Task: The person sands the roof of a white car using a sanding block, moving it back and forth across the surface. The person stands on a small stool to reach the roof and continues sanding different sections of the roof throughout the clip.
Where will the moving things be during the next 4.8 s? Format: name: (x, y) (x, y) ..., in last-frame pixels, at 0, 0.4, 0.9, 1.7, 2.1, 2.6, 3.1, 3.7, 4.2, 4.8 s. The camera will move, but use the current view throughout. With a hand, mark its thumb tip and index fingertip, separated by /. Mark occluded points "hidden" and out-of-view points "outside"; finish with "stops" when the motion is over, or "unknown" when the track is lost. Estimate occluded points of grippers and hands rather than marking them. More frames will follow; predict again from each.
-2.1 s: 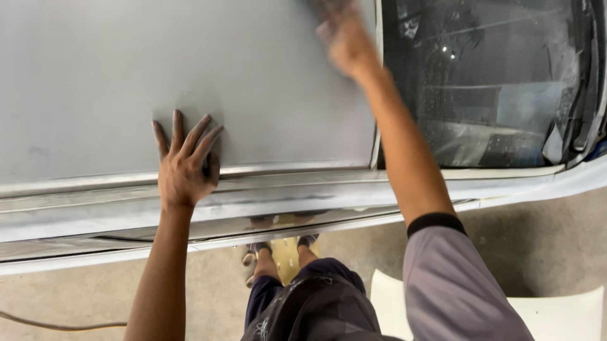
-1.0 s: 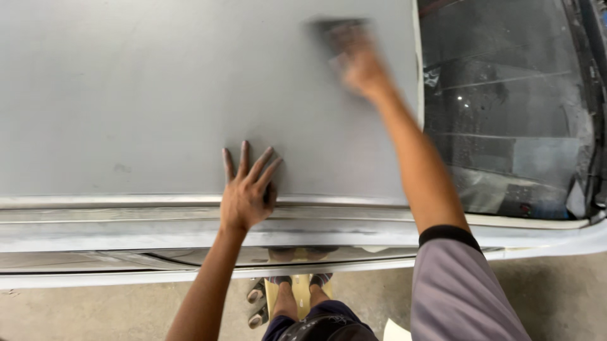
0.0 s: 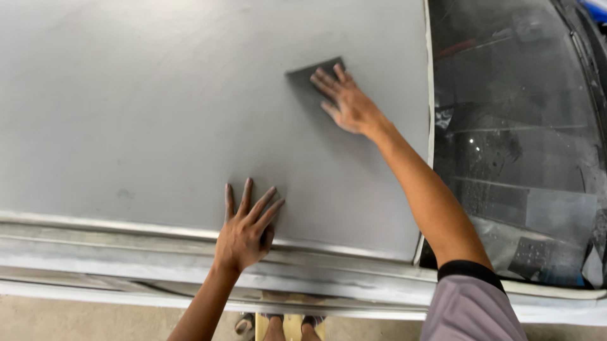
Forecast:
dark gray sandpaper sheet: (318, 81) (307, 66) (398, 24) (388, 30) (415, 26) (355, 33) (277, 62) (381, 26) (213, 129) (357, 202)
left hand: (267, 225)/(282, 198) (264, 225)/(281, 197) (260, 226)/(279, 197) (256, 225)/(277, 196) (257, 225)/(278, 197) (258, 225)/(279, 198) (259, 226)/(279, 198) (267, 222)/(279, 197) (264, 205)/(271, 187) (321, 222)/(333, 187)
right hand: (343, 94)/(337, 67) (348, 63)/(347, 37) (374, 35)/(377, 11) (364, 49)/(372, 22) (385, 26)/(402, 15) (380, 29)/(401, 16) (321, 46)/(328, 20) (347, 27)/(365, 6) (225, 150)/(206, 116) (362, 202)/(357, 192)

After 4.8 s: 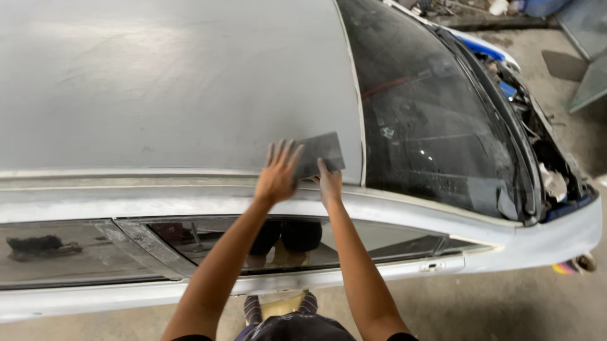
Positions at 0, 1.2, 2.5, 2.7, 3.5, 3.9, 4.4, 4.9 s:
dark gray sandpaper sheet: (317, 156) (203, 147) (176, 144) (311, 171) (241, 142) (313, 156) (255, 132) (150, 121)
left hand: (293, 174)/(299, 143) (236, 156)/(240, 135) (199, 148)/(193, 124) (308, 181)/(312, 162) (256, 157)/(259, 136) (313, 163)/(315, 144) (268, 143)/(267, 124) (185, 109)/(175, 91)
right hand: (321, 156)/(318, 155) (354, 179)/(358, 168) (352, 182)/(353, 170) (353, 183)/(354, 170) (352, 186)/(354, 172) (353, 186)/(355, 172) (342, 179)/(346, 163) (328, 167)/(332, 151)

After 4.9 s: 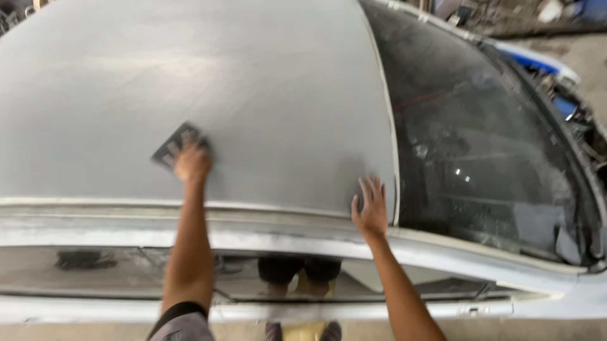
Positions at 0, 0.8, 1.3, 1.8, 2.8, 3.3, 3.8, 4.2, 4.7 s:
dark gray sandpaper sheet: (180, 148) (342, 173) (304, 138) (200, 131) (192, 172) (260, 179) (301, 191) (278, 180) (248, 175)
left hand: (214, 136)/(205, 118) (339, 180)/(345, 162) (319, 152)/(319, 133) (230, 130)/(227, 113) (213, 178)/(220, 159) (275, 197)/(273, 172) (300, 211)/(312, 186) (298, 191)/(292, 167) (266, 185)/(271, 160)
right hand: (358, 197)/(363, 179) (368, 204)/(375, 184) (368, 205)/(375, 185) (365, 203)/(372, 183) (366, 196)/(372, 179) stops

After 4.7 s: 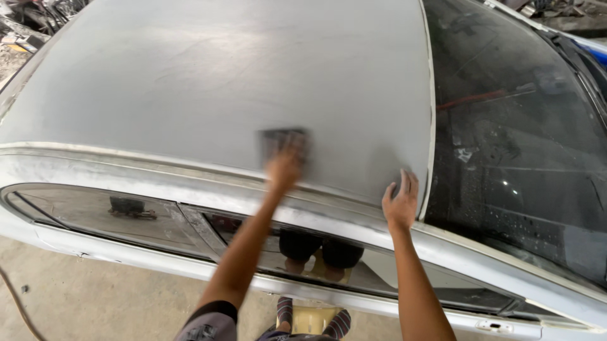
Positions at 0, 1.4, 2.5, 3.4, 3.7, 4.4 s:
dark gray sandpaper sheet: (285, 148) (354, 170) (348, 177) (234, 118) (342, 143) (281, 95)
left hand: (300, 160)/(308, 136) (373, 189)/(378, 164) (353, 191)/(365, 175) (268, 120)/(269, 102) (345, 153)/(356, 137) (303, 102)/(310, 86)
right hand: (396, 184)/(404, 170) (491, 238)/(504, 221) (381, 174)/(389, 159) (390, 192)/(393, 179) (393, 195)/(394, 181) (394, 196)/(396, 181)

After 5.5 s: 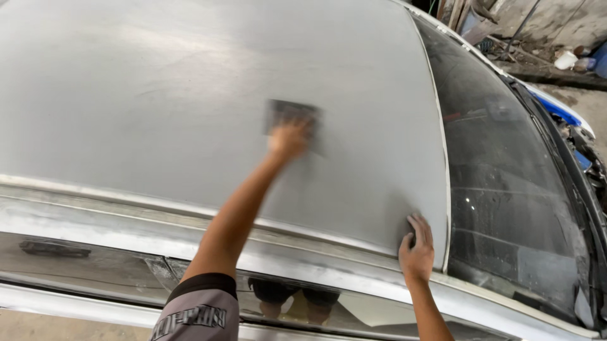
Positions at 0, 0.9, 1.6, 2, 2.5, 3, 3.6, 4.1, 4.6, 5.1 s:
dark gray sandpaper sheet: (292, 119) (291, 174) (320, 195) (340, 200) (315, 178) (299, 159) (345, 106) (347, 90) (354, 85) (376, 83)
left hand: (309, 137)/(314, 114) (285, 199)/(301, 175) (302, 208)/(306, 191) (324, 215)/(330, 196) (303, 203)/(289, 173) (303, 211)/(292, 182) (303, 200)/(312, 178) stops
right hand: (411, 234)/(411, 217) (411, 225)/(412, 208) (396, 225)/(404, 204) (338, 221)/(330, 196) (317, 195)/(307, 172) (313, 154)/(307, 134) (330, 119)/(329, 103) (324, 105)/(327, 89) (324, 92)/(327, 80) (344, 81)/(349, 75)

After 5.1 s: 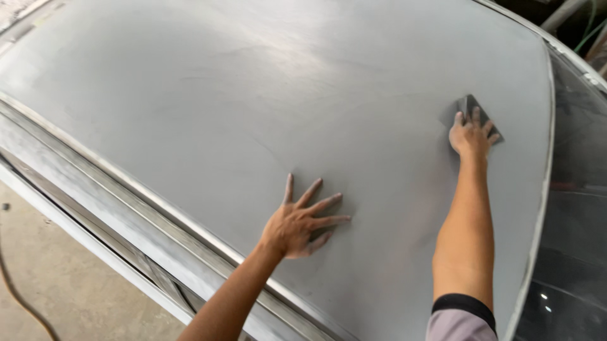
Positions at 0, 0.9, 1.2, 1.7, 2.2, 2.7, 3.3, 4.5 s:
dark gray sandpaper sheet: (473, 121) (431, 183) (513, 162) (421, 122) (349, 129) (352, 133) (459, 130) (454, 131)
left hand: (330, 235)/(348, 219) (370, 210)/(388, 194) (371, 215)/(389, 199) (373, 221)/(389, 204) (373, 222)/(388, 205) (376, 223)/(390, 206) (374, 215)/(392, 204) (369, 212)/(388, 202)
right hand: (431, 109)/(441, 102) (412, 192)/(417, 166) (474, 152)/(488, 138) (406, 129)/(416, 113) (357, 136)/(362, 114) (359, 146)/(359, 125) (438, 139)/(450, 119) (436, 140)/(449, 124)

